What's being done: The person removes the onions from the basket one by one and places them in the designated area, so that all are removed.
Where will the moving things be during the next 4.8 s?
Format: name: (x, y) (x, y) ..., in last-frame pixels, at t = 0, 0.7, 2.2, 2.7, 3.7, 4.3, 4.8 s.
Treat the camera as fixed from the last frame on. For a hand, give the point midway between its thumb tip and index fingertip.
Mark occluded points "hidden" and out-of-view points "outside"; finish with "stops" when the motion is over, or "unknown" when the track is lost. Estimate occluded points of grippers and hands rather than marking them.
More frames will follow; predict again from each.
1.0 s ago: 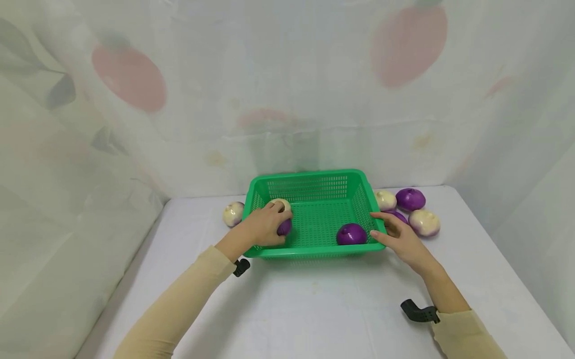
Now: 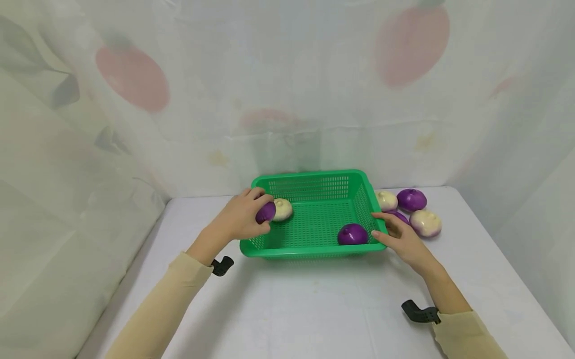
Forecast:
purple onion: (264, 211) (236, 206) (211, 208) (211, 212) (213, 215) stops
left hand: (263, 214) (235, 205) (208, 208) (210, 213) (213, 214) (211, 200) (215, 194)

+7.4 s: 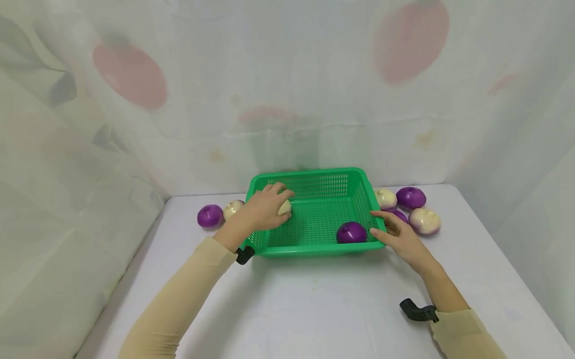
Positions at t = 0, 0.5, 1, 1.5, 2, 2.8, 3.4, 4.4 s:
purple onion: (351, 234) (351, 234) (351, 234) (351, 234) (353, 234) (342, 227) (334, 224) (311, 223)
left hand: (287, 205) (309, 212) (329, 219) (349, 228) (353, 235) (345, 229) (337, 224) (310, 222)

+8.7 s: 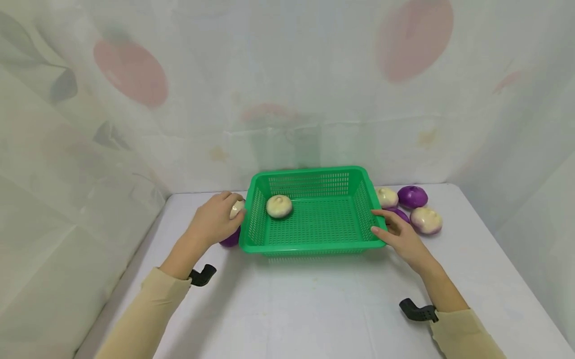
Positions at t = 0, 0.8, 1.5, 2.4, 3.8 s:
left hand: (236, 207) (265, 190) (278, 184) (286, 190) (288, 198)

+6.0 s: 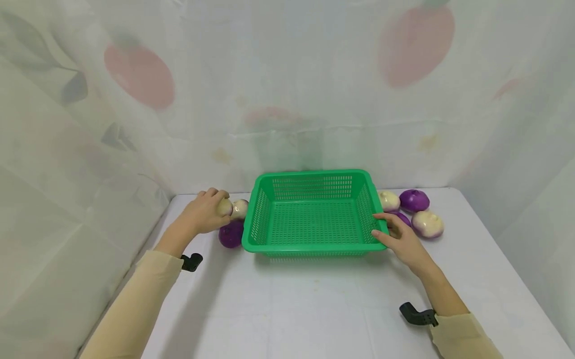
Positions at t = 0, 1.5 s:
white onion: (220, 207) (207, 233)
left hand: (222, 207) (208, 235)

